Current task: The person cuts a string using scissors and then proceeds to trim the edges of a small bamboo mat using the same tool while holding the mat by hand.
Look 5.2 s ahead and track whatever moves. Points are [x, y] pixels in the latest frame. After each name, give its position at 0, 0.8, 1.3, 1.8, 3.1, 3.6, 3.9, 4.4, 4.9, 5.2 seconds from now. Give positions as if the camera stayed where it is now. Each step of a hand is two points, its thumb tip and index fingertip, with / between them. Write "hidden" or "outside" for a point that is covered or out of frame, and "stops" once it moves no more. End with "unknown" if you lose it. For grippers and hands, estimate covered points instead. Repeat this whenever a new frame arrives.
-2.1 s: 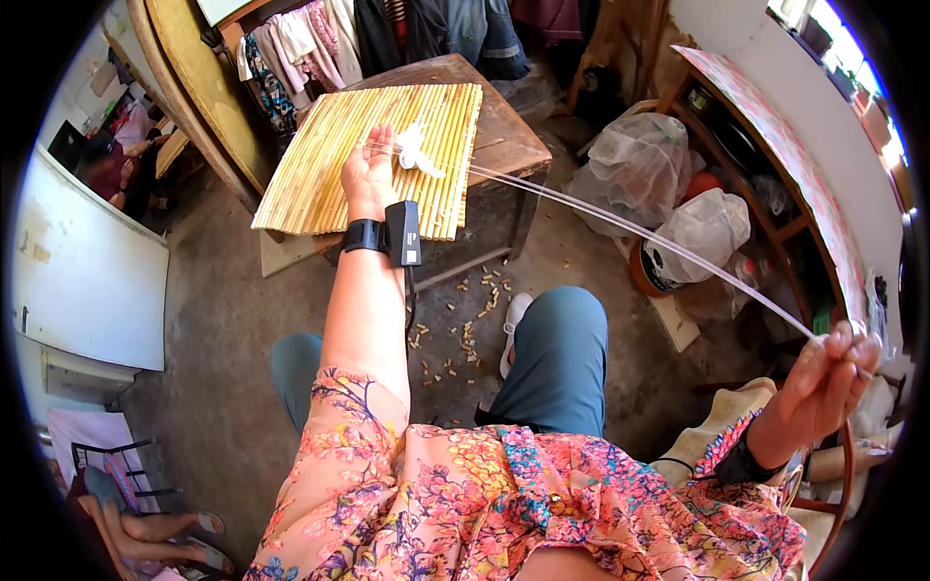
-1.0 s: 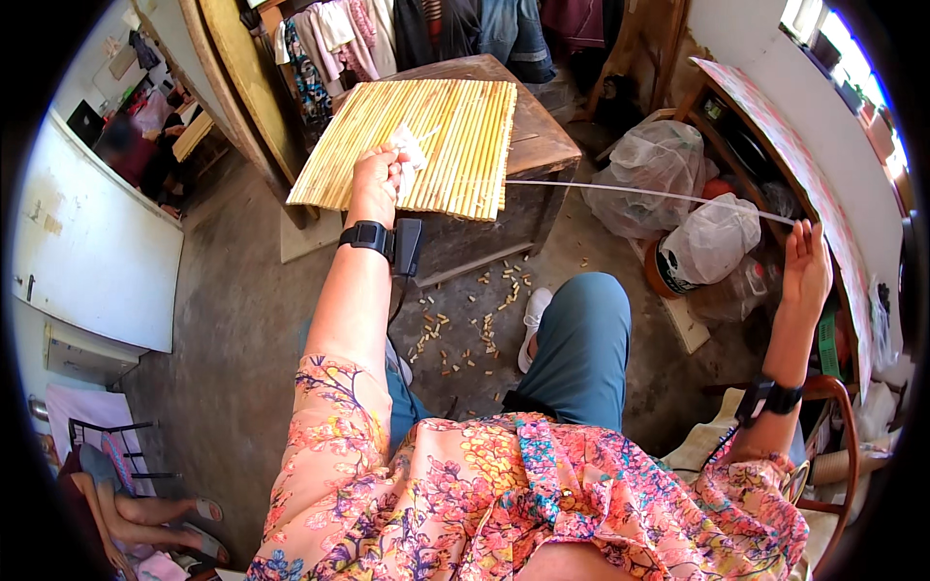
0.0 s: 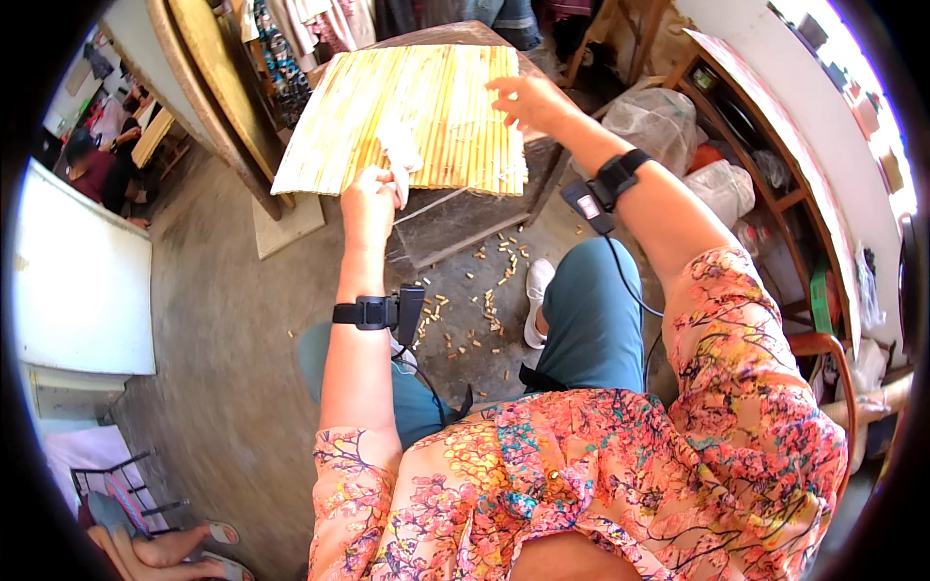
large black scissors: hidden hidden hidden hidden [423, 222] [400, 193] [396, 188] [399, 170] [420, 160] [430, 174]
white cloth bundle wound with string: [400, 154] [334, 152] [350, 151] [387, 140] [400, 142] [400, 142] [400, 142] [400, 142] [385, 149] [385, 142]
length of white string: [443, 200] [346, 191] [349, 204] [419, 191] [430, 182] [422, 185] [423, 182] [381, 198] [393, 209] [401, 216]
left hand: [389, 183]/[392, 178] [320, 167]/[322, 161] [322, 164]/[327, 162] [376, 188]/[373, 176] [363, 174]/[364, 176] [368, 172]/[369, 176] [364, 168]/[361, 172] [373, 154]/[383, 160] [390, 160]/[392, 167] [388, 165]/[391, 169]
right hand: [492, 105]/[485, 91] [817, 387]/[815, 388] [790, 426]/[786, 433] [785, 463]/[788, 464] [420, 217]/[436, 260] [392, 191]/[407, 226] [388, 195]/[411, 219] [420, 148]/[396, 213] [449, 135]/[419, 203] [447, 155]/[432, 212]

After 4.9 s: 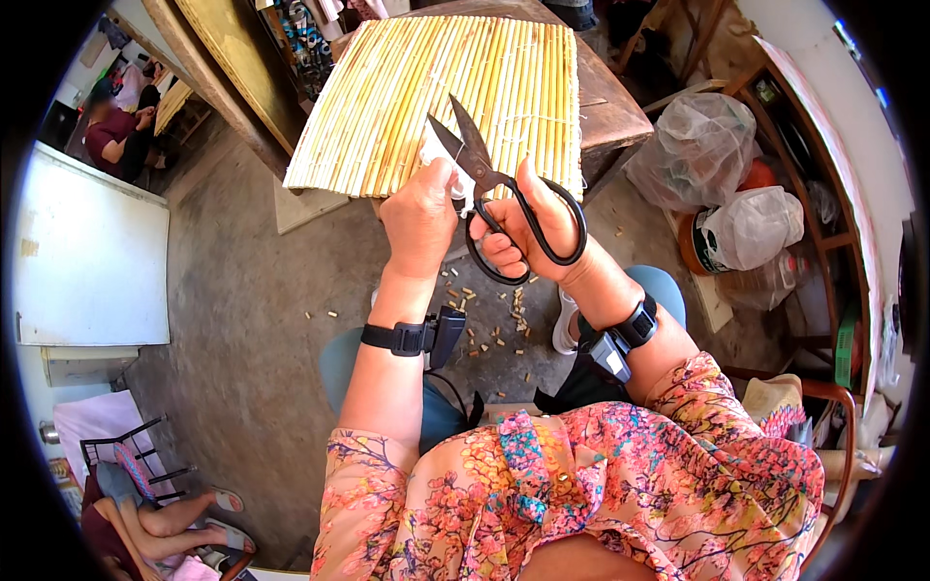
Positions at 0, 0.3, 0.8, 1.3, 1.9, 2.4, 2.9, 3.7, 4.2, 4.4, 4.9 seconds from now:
bamboo mat: [443, 102] [443, 102] [443, 102] [443, 102] [443, 102] [443, 102] [443, 102] [443, 102] [444, 97] [438, 94] [432, 76]
large black scissors: [491, 183] [500, 200] [501, 204] [466, 112] [671, 56] [638, 77] [651, 100] [719, 156] [766, 173] [821, 140] hidden
white cloth bundle wound with string: [440, 154] [440, 144] [425, 150] [430, 146] [640, 52] [618, 77] [603, 89] stops
length of white string: [449, 233] [457, 241] [469, 252] [470, 211] [498, 209] [534, 256] [591, 300] [645, 126] [656, 206] [724, 169] [701, 31]
left hand: [448, 173]/[450, 181] [444, 176]/[448, 183] [451, 181]/[460, 179] [433, 174]/[429, 169] [483, 252]/[483, 241] [522, 288]/[511, 262] outside/[768, 541] [690, 11]/[693, 21] [429, 163]/[429, 183] [421, 155]/[445, 177] [424, 120]/[434, 119]
right hand: [531, 154]/[485, 238] [526, 180]/[499, 247] [527, 188]/[501, 234] [467, 154]/[495, 130] [644, 76]/[669, 78] [619, 99]/[637, 101] [625, 118]/[642, 124] [693, 160]/[687, 142] [727, 169]/[729, 162] [778, 113]/[778, 116] unknown

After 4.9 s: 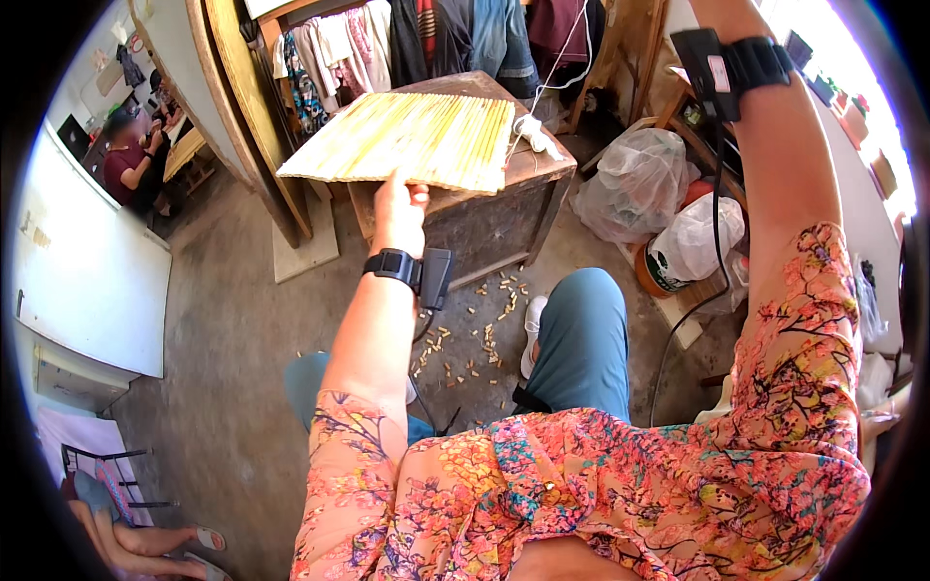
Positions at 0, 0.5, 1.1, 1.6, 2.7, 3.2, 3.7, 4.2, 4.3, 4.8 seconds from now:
bamboo mat: [410, 138] [271, 268] [318, 328] [314, 327] [366, 300] [394, 304] stops
large black scissors: hidden hidden [518, 10] [560, 110] [506, 281] [424, 363] [372, 413] [383, 422] [378, 423] [366, 430]
length of white string: [559, 65] [535, 68] [487, 114] [468, 132] stops
left hand: [403, 162]/[410, 164] [220, 351]/[230, 335] [307, 432]/[317, 417] [307, 424]/[312, 411] [395, 384]/[404, 378] [403, 415]/[420, 402] [384, 391]/[395, 369] [414, 408]/[425, 399] [398, 411]/[409, 403] [354, 414]/[379, 383]
right hand: outside outside [525, 29]/[533, 24] [535, 98]/[548, 126] [493, 311]/[510, 301] [447, 382]/[451, 346] [409, 403]/[377, 376] [422, 424]/[381, 409] [429, 379]/[394, 354] [455, 220]/[445, 201]

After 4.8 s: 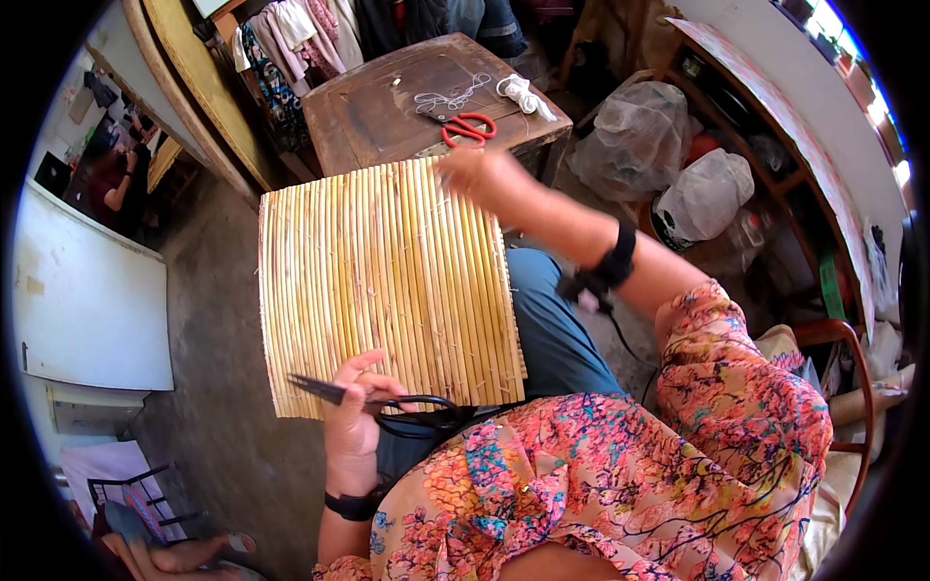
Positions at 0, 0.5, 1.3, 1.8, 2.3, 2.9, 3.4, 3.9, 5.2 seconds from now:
bamboo mat: [387, 285] [387, 285] [387, 285] [410, 282] [417, 271] [398, 255] [393, 265] [373, 279] [396, 107]
large black scissors: [369, 402] [363, 421] [359, 410] [343, 419] [342, 419] [397, 356] [593, 258] [581, 269] [563, 188]
left hand: [356, 388]/[380, 355] [336, 402]/[357, 378] [320, 378]/[345, 361] [310, 381]/[325, 372] [305, 383]/[326, 371] [365, 315]/[394, 295] [461, 395]/[482, 324] [402, 372]/[424, 340] [405, 191]/[392, 148]
right hand: [446, 187]/[434, 168] [528, 83]/[530, 82] [471, 260]/[468, 251] [466, 268]/[463, 249] [470, 265]/[473, 223] [440, 384]/[419, 384] [577, 262]/[587, 253] [567, 291]/[573, 288] [577, 196]/[574, 195]

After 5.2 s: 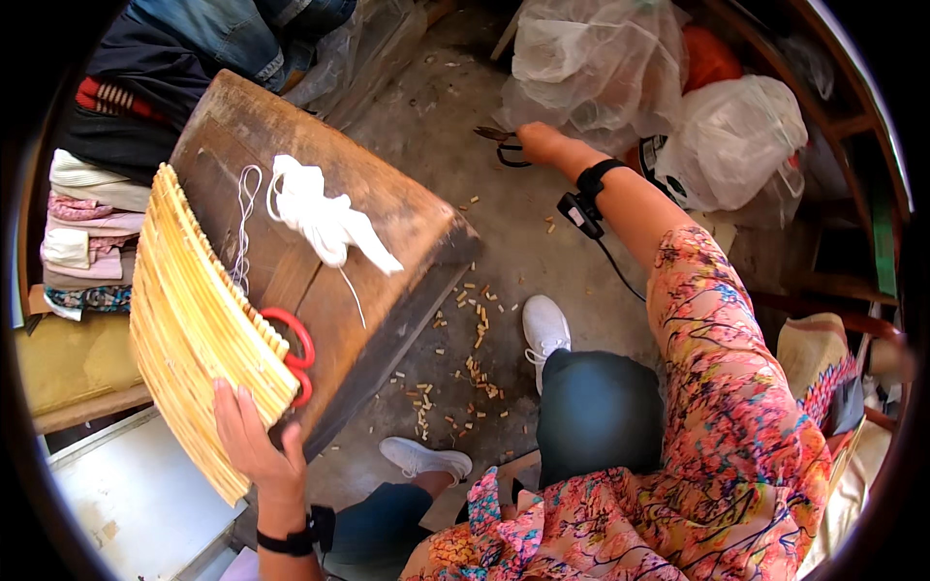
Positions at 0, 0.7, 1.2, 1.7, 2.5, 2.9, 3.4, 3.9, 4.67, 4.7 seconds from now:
bamboo mat: [196, 327] [191, 311] [190, 305] [198, 311] [196, 296] [202, 308] [216, 313] [211, 339] [210, 394] [214, 393]
large black scissors: [507, 142] [437, 109] [432, 109] [504, 165] [569, 230] [527, 222] [577, 231] [334, 246] [359, 422] [375, 435]
left hand: [290, 419]/[238, 387] [317, 451]/[239, 401] [322, 457]/[244, 405] [316, 454]/[243, 405] [284, 424]/[221, 385] [297, 427]/[216, 384] [300, 380]/[260, 342] [308, 349]/[267, 316] [263, 406]/[214, 417] [252, 416]/[205, 433]
right hand: [531, 149]/[527, 145] [450, 112]/[450, 114] [445, 115]/[445, 111] [522, 162]/[524, 159] [581, 252]/[583, 231] [545, 229]/[541, 215] [584, 252]/[587, 227] [391, 277]/[365, 230] [370, 456]/[374, 412] [379, 471]/[386, 427]

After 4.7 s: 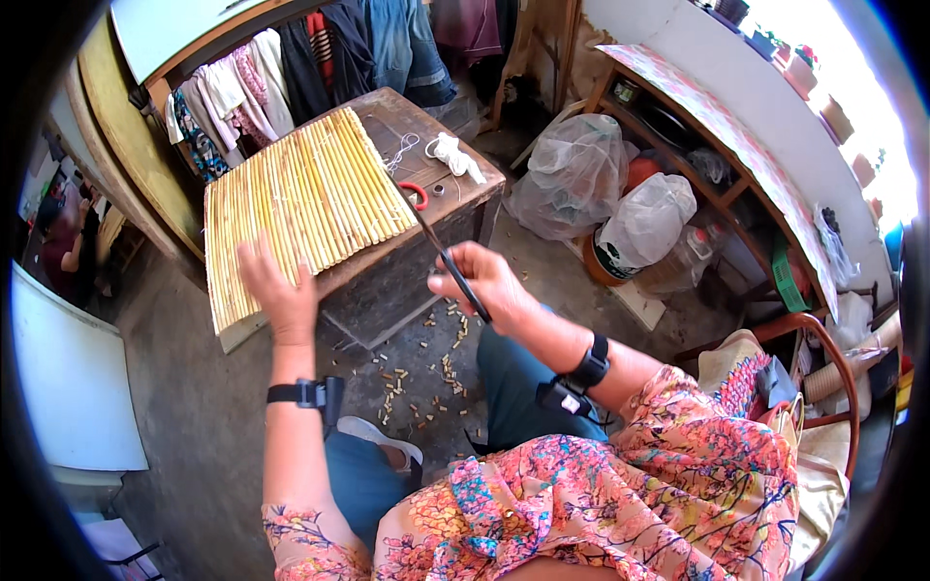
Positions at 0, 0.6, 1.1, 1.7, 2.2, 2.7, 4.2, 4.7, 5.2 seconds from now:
bamboo mat: [301, 211] [302, 210] [302, 309] [304, 334] [287, 329] [264, 335] [413, 389] [352, 342] [299, 393]
large black scissors: [442, 253] [450, 316] [467, 283] [477, 299] [477, 287] [479, 280] [561, 266] [527, 244] [535, 272]
left hand: [298, 259]/[261, 234] [231, 304]/[237, 292] [243, 417]/[240, 396] [262, 442]/[257, 415] [267, 458]/[257, 427] [278, 482]/[260, 449] [329, 531]/[332, 519] [261, 508]/[277, 418] [219, 482]/[211, 444]
right hand: [430, 284]/[440, 265] [436, 336]/[450, 329] [446, 308]/[456, 308] [459, 292]/[452, 296] [461, 289]/[455, 292] [456, 287]/[452, 285] [534, 236]/[502, 257] [495, 240]/[468, 236] [531, 250]/[507, 267]

